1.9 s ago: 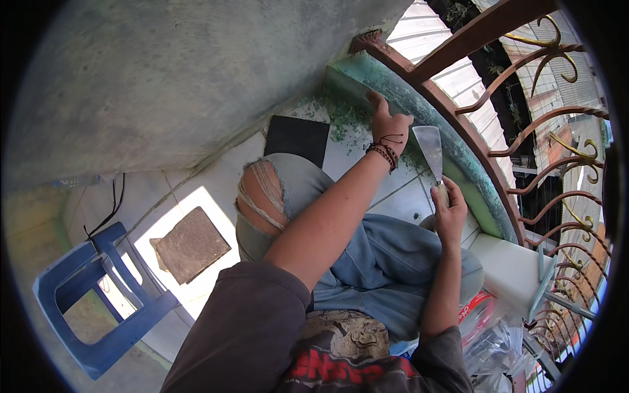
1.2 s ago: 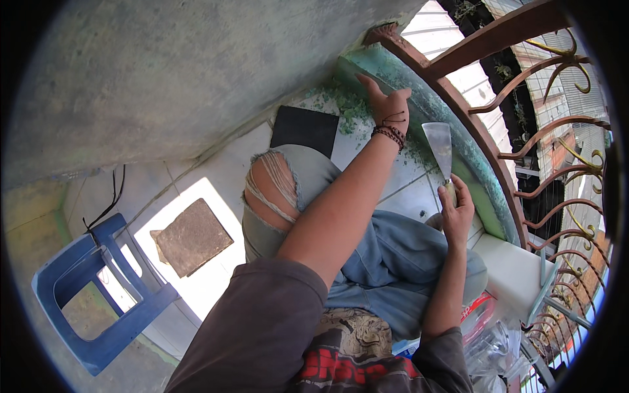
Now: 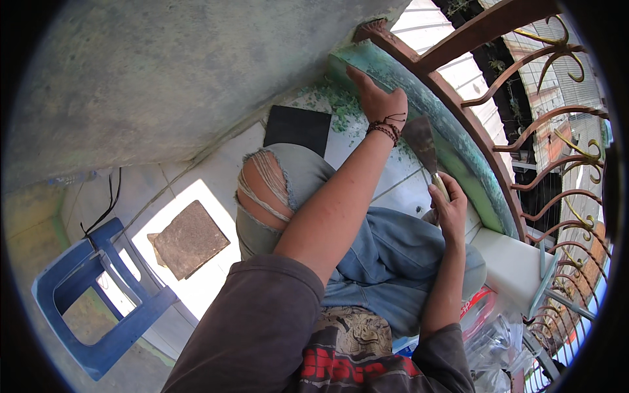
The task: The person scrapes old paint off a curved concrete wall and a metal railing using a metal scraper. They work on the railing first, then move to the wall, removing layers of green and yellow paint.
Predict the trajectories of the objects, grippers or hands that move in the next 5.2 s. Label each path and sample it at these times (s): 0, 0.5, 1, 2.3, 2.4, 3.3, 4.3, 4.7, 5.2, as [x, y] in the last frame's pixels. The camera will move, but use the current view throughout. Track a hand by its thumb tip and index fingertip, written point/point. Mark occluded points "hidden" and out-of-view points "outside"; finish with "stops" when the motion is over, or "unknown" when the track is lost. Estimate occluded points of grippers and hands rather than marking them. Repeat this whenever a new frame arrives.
metal paint scraper: [428, 156] [430, 165] [437, 178] [449, 172] [452, 178] [452, 174] [446, 174] [443, 169] [441, 166]
left hand: [397, 92]/[346, 66] [427, 107]/[374, 82] [382, 67]/[371, 75] [445, 153]/[436, 158] [456, 158]/[448, 164] [451, 163]/[442, 168] [446, 163]/[440, 167] [442, 161]/[440, 163] [439, 152]/[433, 161]
right hand: [430, 187]/[434, 175] [432, 188]/[436, 174] [439, 199]/[442, 186] [449, 181]/[453, 167] [450, 181]/[453, 168] [456, 183]/[457, 170] [447, 184]/[450, 172] [447, 178]/[445, 167] [446, 173]/[442, 164]

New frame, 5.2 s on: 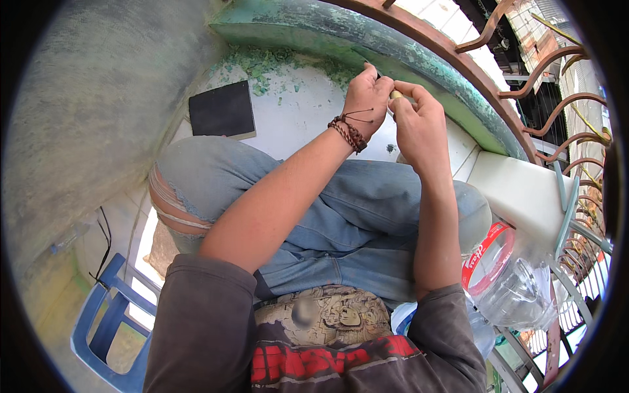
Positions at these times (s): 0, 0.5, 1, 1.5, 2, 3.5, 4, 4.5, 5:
metal paint scraper: [393, 92] [386, 92] [382, 93] [385, 94] [382, 94] [385, 97] [379, 94] [371, 87] [371, 87]
left hand: [386, 77]/[384, 90] [380, 81]/[379, 85] [377, 81]/[377, 89] [380, 80]/[376, 92] [377, 80]/[376, 81] [376, 81]/[376, 86] [372, 76]/[369, 89] [367, 76]/[367, 82] [368, 73]/[364, 85]
right hand: [397, 99]/[393, 91] [392, 99]/[390, 89] [390, 98]/[387, 88] [394, 98]/[386, 90] [388, 100]/[386, 91] [392, 100]/[386, 88] [386, 96]/[380, 87] stops

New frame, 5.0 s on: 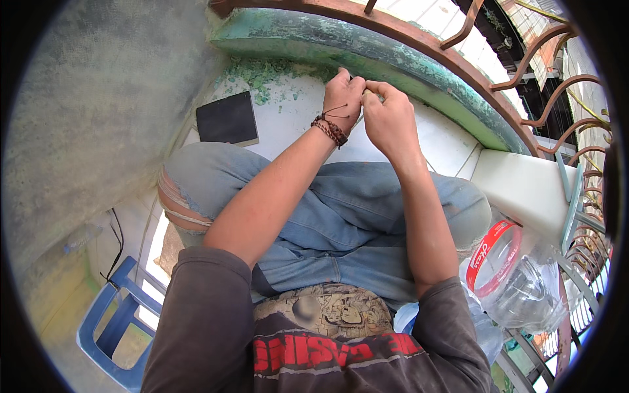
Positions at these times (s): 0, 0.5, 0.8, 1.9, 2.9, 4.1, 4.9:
metal paint scraper: [365, 90] [366, 91] [364, 93] [354, 91] [349, 89] [398, 101] [411, 99]
left hand: [362, 78]/[358, 89] [359, 79]/[356, 90] [359, 79]/[355, 91] [347, 78]/[350, 87] [343, 81]/[340, 85] [391, 88]/[393, 86] [408, 91]/[408, 100]
right hand: [375, 97]/[369, 88] [372, 97]/[367, 88] [368, 93]/[365, 85] [364, 96]/[358, 88] [355, 92]/[351, 86] [401, 107]/[394, 95] [419, 108]/[410, 97]

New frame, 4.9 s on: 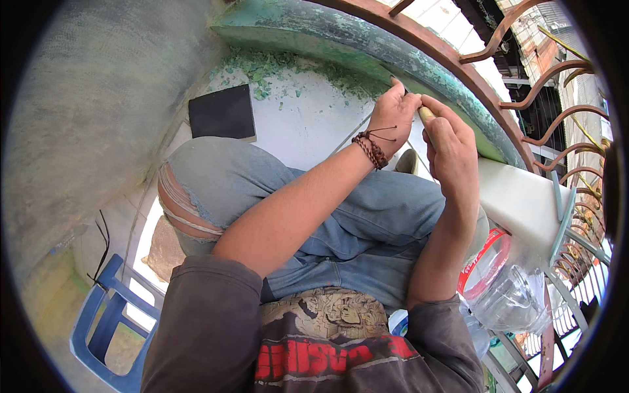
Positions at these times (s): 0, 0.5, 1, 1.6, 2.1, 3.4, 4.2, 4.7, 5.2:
metal paint scraper: [422, 110] [413, 108] [406, 106] [405, 111] [413, 117] [415, 120] [380, 119] [399, 117] [412, 128]
left hand: [419, 100]/[417, 109] [411, 92]/[408, 104] [400, 92]/[396, 105] [396, 91]/[392, 107] [410, 107]/[408, 110] [422, 119]/[407, 106] [380, 110]/[380, 118] [403, 116]/[392, 128] [418, 147]/[406, 132]
right hand: [432, 122]/[421, 108] [428, 120]/[416, 106] [416, 115]/[407, 98] [412, 117]/[403, 101] [420, 126]/[416, 109] [428, 121]/[417, 118] [380, 152]/[389, 125] [532, 159]/[521, 149] [525, 153]/[513, 141]

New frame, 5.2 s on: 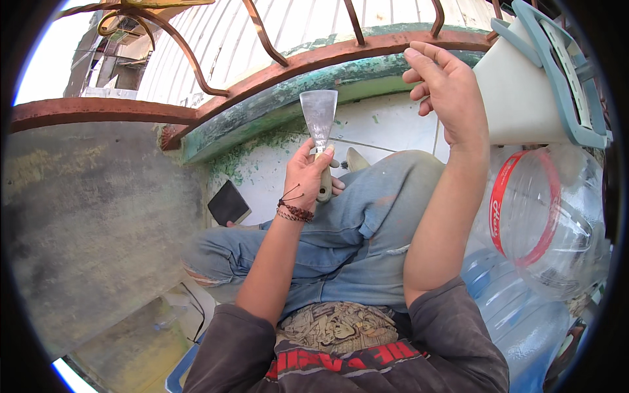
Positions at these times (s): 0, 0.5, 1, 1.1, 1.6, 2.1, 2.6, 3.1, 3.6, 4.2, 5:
metal paint scraper: [320, 136] [339, 111] [347, 100] [343, 91] [341, 96] [321, 112] [306, 114] [285, 108] [289, 123] [337, 96] [325, 80]
left hand: [331, 148]/[327, 140] [345, 123]/[324, 99] [352, 110]/[338, 94] [351, 102]/[334, 87] [344, 109]/[333, 92] [325, 127]/[313, 110] [312, 118]/[296, 105] [285, 122]/[274, 109] [288, 130]/[280, 122] [257, 161]/[245, 145] [256, 134]/[235, 113]
right hand: [406, 51]/[408, 50] [404, 49]/[405, 49] [404, 47]/[401, 50] [409, 42]/[405, 46] [408, 54]/[409, 55] [401, 52]/[403, 51] [401, 46]/[398, 51] [396, 50]/[396, 51] [305, 133]/[313, 118] [341, 111]/[350, 92] [330, 88]/[347, 77]

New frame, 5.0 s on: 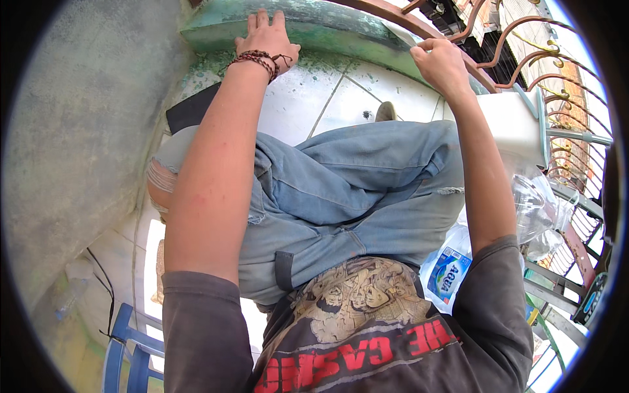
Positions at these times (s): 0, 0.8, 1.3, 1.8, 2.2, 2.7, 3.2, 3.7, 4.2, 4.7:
metal paint scraper: [408, 41] [383, 32] [388, 39] [396, 44] [396, 46] [386, 45] [385, 48] [387, 50] [417, 57] [384, 43]
right hand: [417, 50]/[421, 50] [391, 47]/[394, 42] [398, 57]/[400, 49] [406, 60]/[408, 54] [405, 64]/[407, 54] [398, 61]/[398, 54] [398, 62]/[397, 53] [397, 66]/[398, 57] [429, 73]/[429, 66] [415, 61]/[411, 52]

